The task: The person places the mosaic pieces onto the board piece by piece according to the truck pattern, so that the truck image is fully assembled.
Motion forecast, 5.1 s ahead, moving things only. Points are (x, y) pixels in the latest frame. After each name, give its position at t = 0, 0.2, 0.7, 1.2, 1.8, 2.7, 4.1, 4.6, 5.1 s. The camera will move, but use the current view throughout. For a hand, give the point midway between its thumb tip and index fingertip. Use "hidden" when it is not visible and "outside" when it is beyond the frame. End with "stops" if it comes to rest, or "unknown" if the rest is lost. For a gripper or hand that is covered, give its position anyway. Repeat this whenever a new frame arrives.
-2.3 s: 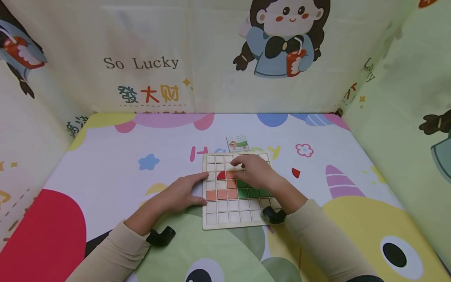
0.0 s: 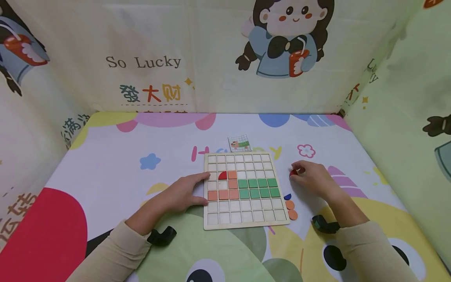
red quarter-circle tile: (294, 172) (288, 171) (260, 175) (235, 182) (219, 185) (214, 186) stops
right hand: (292, 173) (286, 171) (258, 175) (233, 182) (215, 184) (212, 184) (214, 181) (250, 173) (280, 180)

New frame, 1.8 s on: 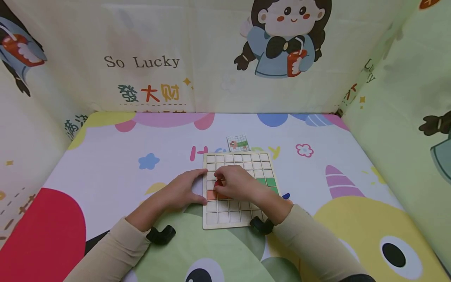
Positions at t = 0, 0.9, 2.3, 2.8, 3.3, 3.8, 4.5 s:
right hand: (214, 184) (211, 183) (213, 181) (248, 172) (279, 180) (284, 189) (284, 190)

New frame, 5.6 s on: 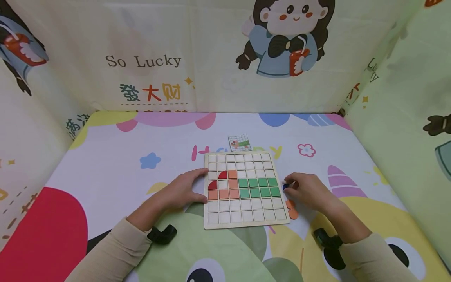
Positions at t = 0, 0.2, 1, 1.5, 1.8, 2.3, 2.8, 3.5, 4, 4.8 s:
blue semicircle tile: (285, 186) (285, 186) (283, 182) (261, 177) (248, 177) (228, 180) (222, 182) stops
right hand: (286, 189) (286, 189) (284, 182) (261, 179) (247, 179) (225, 183) (218, 185) (220, 185) (219, 186) (251, 174)

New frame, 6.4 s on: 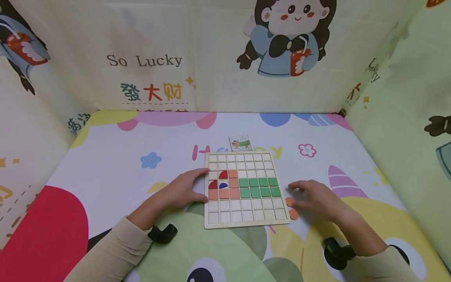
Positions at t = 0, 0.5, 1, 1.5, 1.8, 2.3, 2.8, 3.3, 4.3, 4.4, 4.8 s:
orange round tile: (290, 201) (288, 197) (287, 195) (275, 193) (257, 197) (232, 204) (226, 206) stops
right hand: (291, 198) (288, 198) (287, 198) (274, 198) (256, 201) (230, 207) (224, 209) (224, 209) (225, 202) (229, 199) (263, 190)

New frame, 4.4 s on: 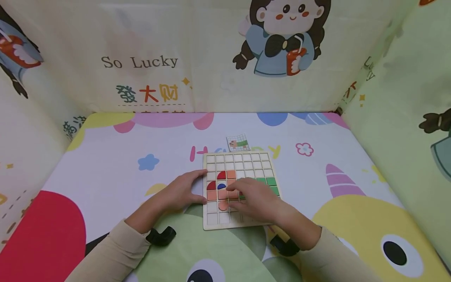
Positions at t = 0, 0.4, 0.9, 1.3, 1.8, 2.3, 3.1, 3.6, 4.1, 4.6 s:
orange round tile: (292, 213) (292, 213) (292, 213) (292, 213) (291, 211) (290, 205) (290, 199) (277, 197) (268, 200) (267, 202)
right hand: (228, 200) (261, 190) (284, 198) (291, 205) (291, 209) (291, 208) (290, 201) (278, 200) (269, 203) (267, 206)

